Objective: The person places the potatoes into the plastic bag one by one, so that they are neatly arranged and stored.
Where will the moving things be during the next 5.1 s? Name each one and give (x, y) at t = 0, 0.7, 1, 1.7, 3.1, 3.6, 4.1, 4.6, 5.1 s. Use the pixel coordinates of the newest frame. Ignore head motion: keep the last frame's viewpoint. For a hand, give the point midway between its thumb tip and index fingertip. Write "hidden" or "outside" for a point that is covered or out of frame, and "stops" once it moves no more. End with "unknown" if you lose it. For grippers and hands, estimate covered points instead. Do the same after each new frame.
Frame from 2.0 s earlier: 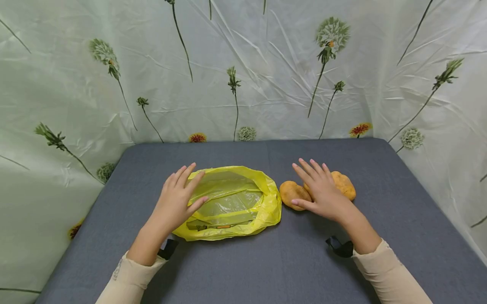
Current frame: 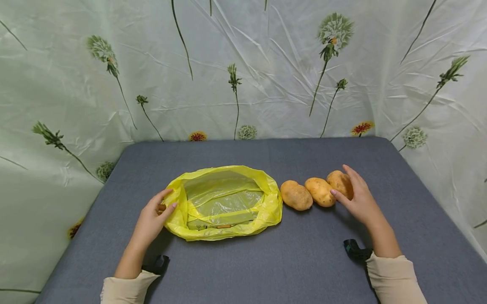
yellow-brown potato: (340, 184) (341, 185) (341, 184) (342, 184) (343, 173) (333, 172) (317, 171) (291, 171) (263, 176)
right hand: (336, 179) (345, 183) (345, 185) (346, 186) (348, 177) (340, 179) (323, 178) (298, 176) (269, 183)

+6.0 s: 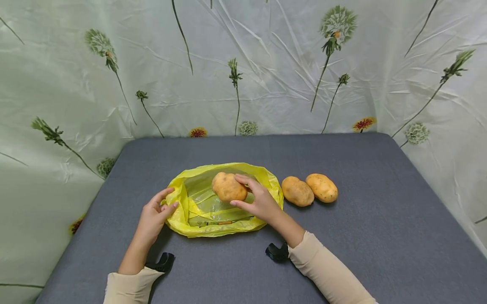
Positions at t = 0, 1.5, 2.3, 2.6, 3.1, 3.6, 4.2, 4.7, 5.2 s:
yellow-brown potato: (229, 187) (200, 202) stops
right hand: (231, 192) (199, 204) (200, 198) (204, 197) (218, 192) (243, 188) (266, 183) (288, 181) (309, 179)

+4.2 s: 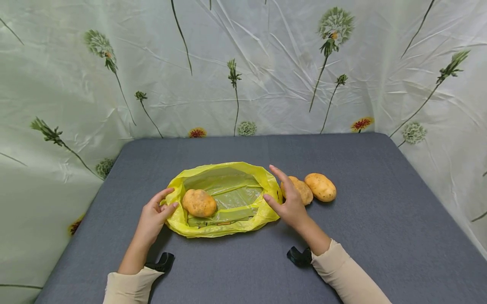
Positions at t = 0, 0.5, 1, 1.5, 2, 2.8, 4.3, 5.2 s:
golden yellow potato: (320, 187) (320, 187) (320, 187) (320, 187) (320, 187) (320, 186) (323, 181) (320, 177)
right hand: (265, 182) (287, 180) (307, 179) (319, 178) (321, 180) (321, 182) (327, 179) (324, 179)

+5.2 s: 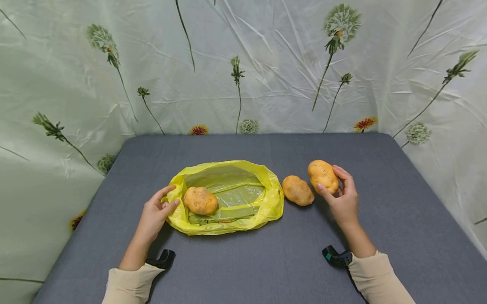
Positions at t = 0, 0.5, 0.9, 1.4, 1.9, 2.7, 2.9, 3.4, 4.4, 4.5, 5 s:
golden yellow potato: (323, 177) (311, 176) (292, 177) (267, 181) (252, 183) (231, 187) (227, 188) (223, 191) stops
right hand: (326, 178) (313, 178) (293, 180) (268, 185) (251, 185) (227, 188) (223, 188) (220, 189) (233, 184) (237, 184) (257, 183)

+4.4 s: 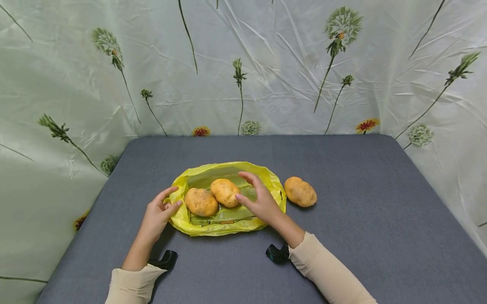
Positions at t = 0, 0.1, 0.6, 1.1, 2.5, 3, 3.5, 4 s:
light brown potato: (301, 192) (301, 192) (301, 192) (301, 192) (299, 192) (301, 190) (305, 184) (299, 182)
right hand: (235, 185) (239, 185) (259, 184) (276, 185) (299, 190) (300, 189) (304, 185) (300, 183)

